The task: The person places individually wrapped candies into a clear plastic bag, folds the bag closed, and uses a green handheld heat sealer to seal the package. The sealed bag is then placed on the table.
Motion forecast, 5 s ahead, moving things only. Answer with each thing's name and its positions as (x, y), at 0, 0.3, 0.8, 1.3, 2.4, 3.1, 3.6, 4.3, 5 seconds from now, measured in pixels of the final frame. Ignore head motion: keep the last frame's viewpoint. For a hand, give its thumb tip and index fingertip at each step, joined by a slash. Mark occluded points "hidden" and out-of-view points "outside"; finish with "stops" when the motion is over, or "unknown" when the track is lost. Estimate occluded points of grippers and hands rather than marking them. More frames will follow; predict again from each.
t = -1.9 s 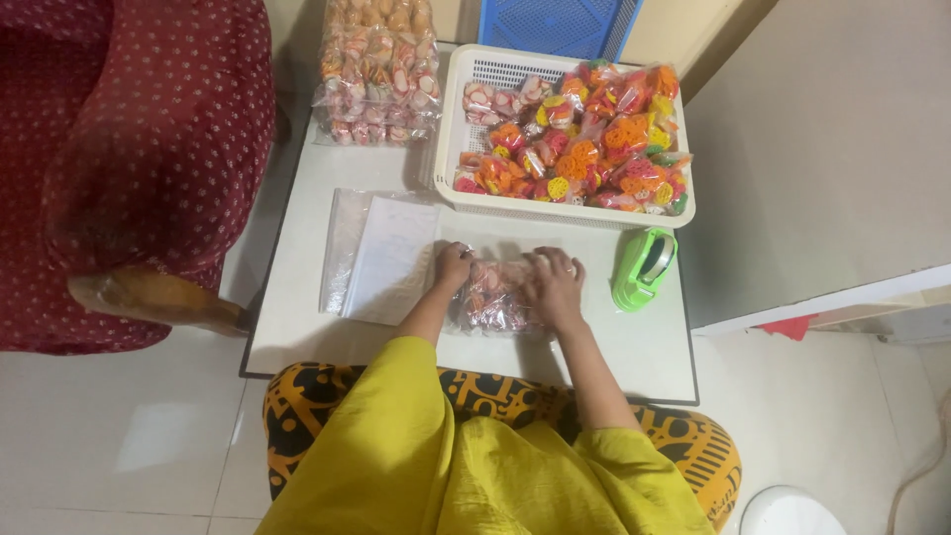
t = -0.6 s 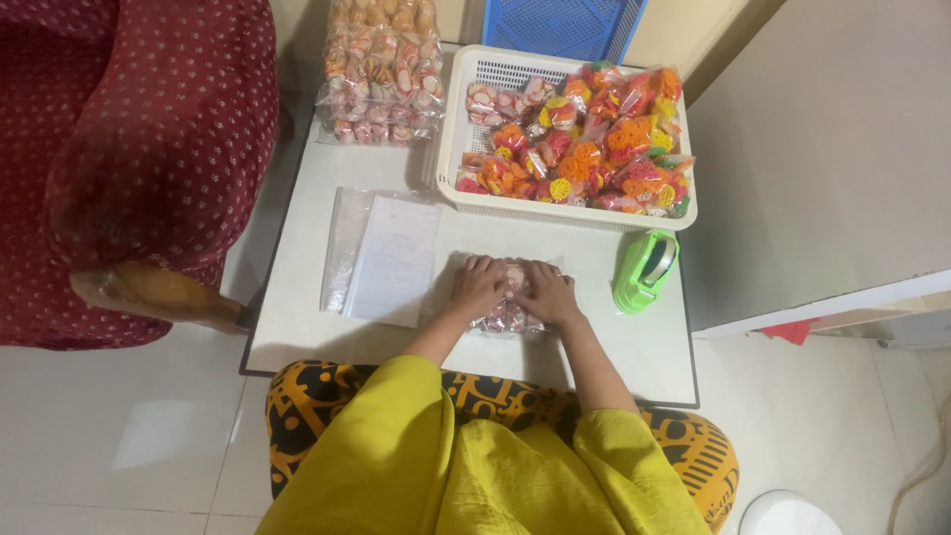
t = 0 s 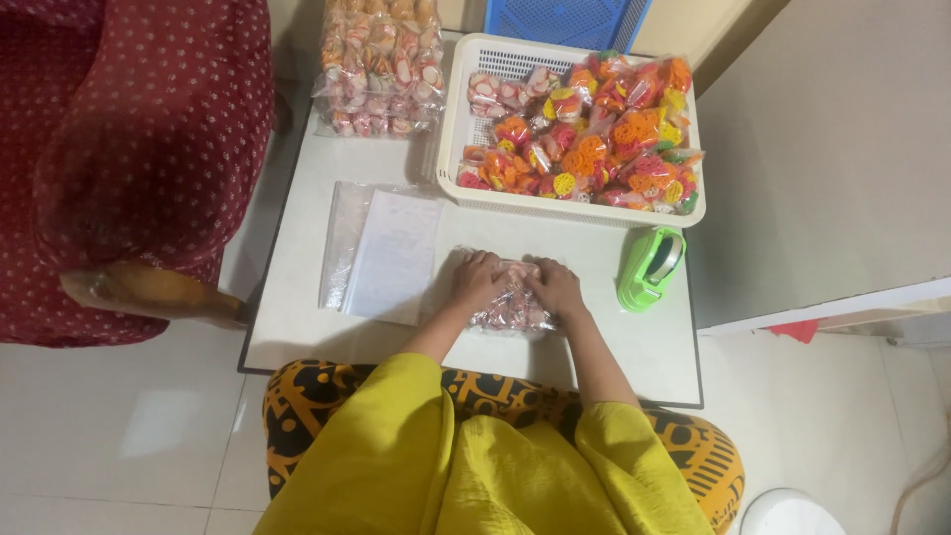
left hand: (513, 275)/(496, 268) (507, 274)/(491, 268) (492, 272)/(489, 263) (489, 273)/(488, 266) (520, 291)/(512, 268) (476, 263)/(478, 255) (457, 254)/(461, 242) (462, 249)/(462, 235) (464, 253)/(465, 247)
right hand: (520, 276)/(531, 264) (518, 272)/(532, 265) (540, 273)/(539, 267) (535, 279)/(541, 266) (502, 311)/(524, 267) (567, 283)/(566, 271) (582, 273)/(581, 263) (591, 269)/(600, 259) (593, 273)/(597, 266)

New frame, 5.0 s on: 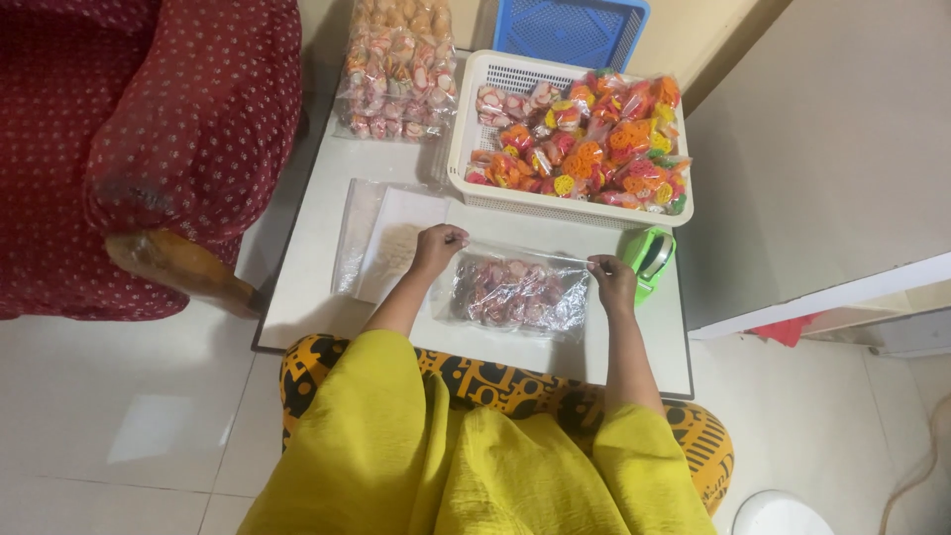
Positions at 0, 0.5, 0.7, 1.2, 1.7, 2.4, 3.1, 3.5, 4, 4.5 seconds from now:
left hand: (467, 242)/(468, 235) (462, 239)/(466, 236) (460, 239)/(465, 236) (464, 241)/(462, 232) (464, 253)/(464, 248) (462, 262)/(462, 258) (454, 263)/(460, 255) (455, 264)/(457, 257) (460, 287)/(458, 269) (459, 282)/(460, 278)
right hand: (587, 264)/(591, 257) (588, 263)/(589, 259) (590, 262)/(596, 256) (583, 268)/(589, 265) (585, 269)/(590, 268) (577, 286)/(584, 280) (578, 288)/(587, 282) (580, 295)/(585, 290) (573, 315)/(585, 291) (580, 309)/(582, 306)

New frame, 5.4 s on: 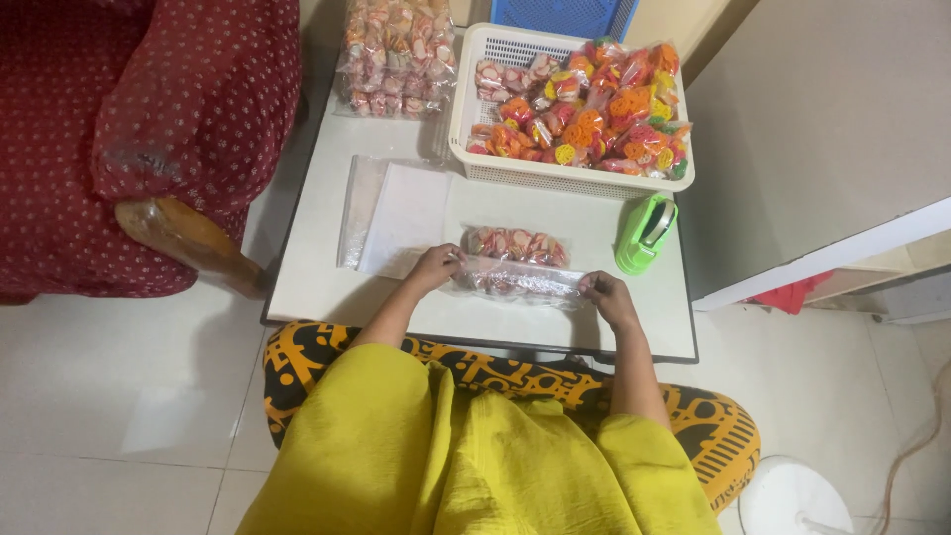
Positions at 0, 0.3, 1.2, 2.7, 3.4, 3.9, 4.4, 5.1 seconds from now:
clear plastic bag of pink wrapped candies: (516, 265) (515, 264) (520, 242) stops
left hand: (461, 268)/(464, 260) (464, 283)/(462, 264) (461, 224)/(467, 221) (483, 209)/(489, 214) (491, 212)/(493, 217) (519, 242)/(514, 224) (511, 245)/(517, 224) (502, 235)/(510, 227)
right hand: (577, 289)/(579, 282) (574, 301)/(575, 283) (595, 243)/(594, 239) (595, 226)/(588, 218) (556, 235)/(550, 224) (551, 234)/(545, 229) (543, 255)/(545, 224) (552, 242)/(546, 235)

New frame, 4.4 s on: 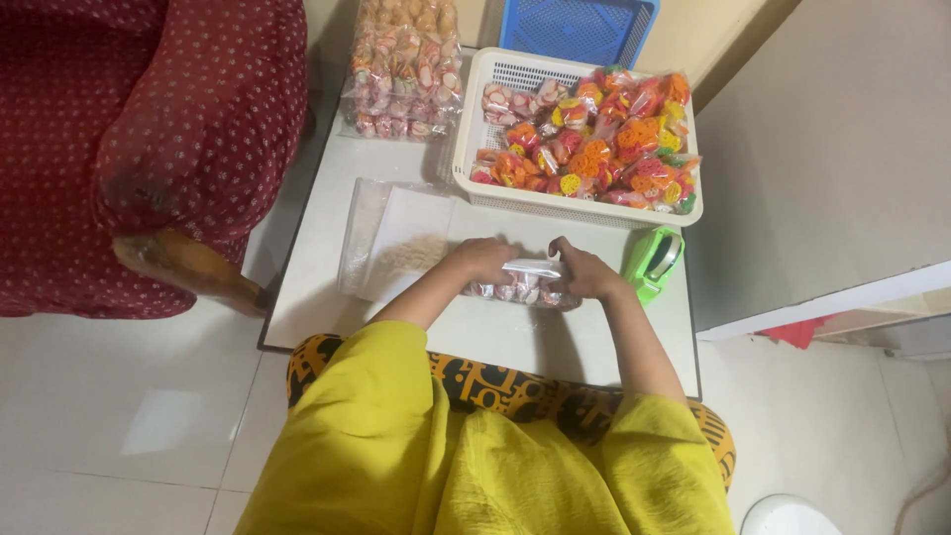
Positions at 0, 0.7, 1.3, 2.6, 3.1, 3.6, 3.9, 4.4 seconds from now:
left hand: (516, 283)/(522, 260) (507, 270)/(515, 261) (511, 272)/(507, 263) (543, 280)/(529, 271) (533, 286)/(529, 275) (542, 292)/(548, 279) (537, 293)/(547, 282) (542, 302)/(550, 291)
right hand: (549, 291)/(551, 258) (558, 276)/(552, 269) (548, 275)/(556, 271) (545, 273)/(559, 275) (569, 293)/(568, 281) (569, 293)/(567, 282) (583, 302)/(582, 282) (587, 286)/(588, 270)

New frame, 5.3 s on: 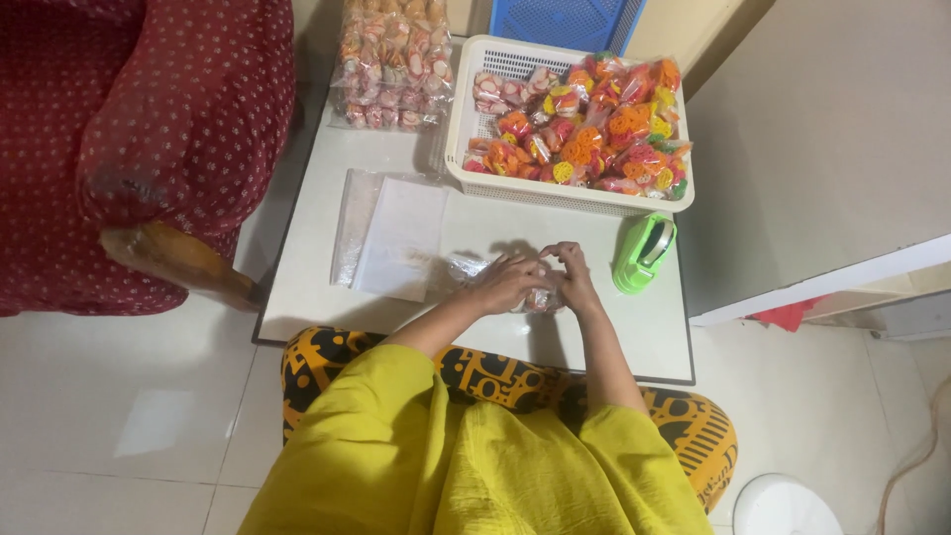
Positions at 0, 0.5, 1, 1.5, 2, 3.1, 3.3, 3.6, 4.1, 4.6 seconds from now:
left hand: (533, 289)/(552, 293) (532, 282)/(548, 269) (525, 285)/(536, 275) (522, 288)/(535, 267) (507, 285)/(529, 266) (491, 266)/(497, 267) (489, 269)/(496, 266) (489, 281)/(505, 271) (497, 290)/(502, 278) (508, 289)/(513, 269)
right hand: (544, 271)/(543, 259) (547, 287)/(550, 274) (543, 282)/(544, 275) (544, 285)/(543, 274) (538, 285)/(534, 277) stops

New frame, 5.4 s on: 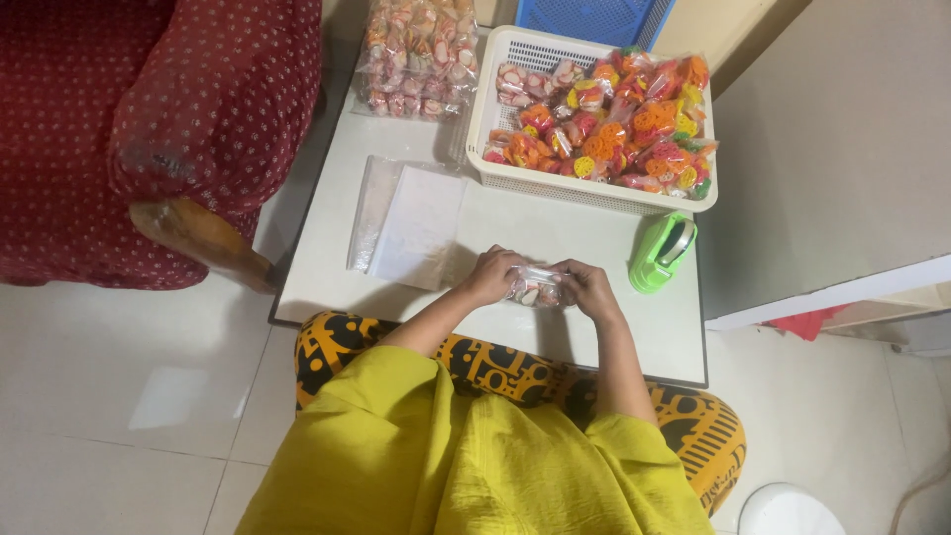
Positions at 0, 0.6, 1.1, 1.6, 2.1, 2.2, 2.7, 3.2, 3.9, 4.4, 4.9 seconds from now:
clear plastic bag of pink wrapped candies: (525, 284) (526, 283) (525, 280) (528, 277) (524, 259) (524, 256) (526, 255) (527, 252) stops
left hand: (518, 272)/(527, 270) (518, 269)/(522, 269) (516, 267)/(516, 239) (519, 264)/(516, 259) (505, 286)/(519, 262) (506, 286)/(521, 255) (510, 285)/(523, 256) (520, 287)/(532, 258) stops
right hand: (549, 280)/(547, 272) (551, 272)/(551, 276) (548, 266)/(553, 253) (553, 267)/(554, 263) (533, 275)/(537, 254) (535, 291)/(542, 255) (537, 289)/(536, 257) (536, 280)/(538, 253) (599, 263)/(604, 245) (672, 263)/(674, 267) (672, 262)/(667, 264)

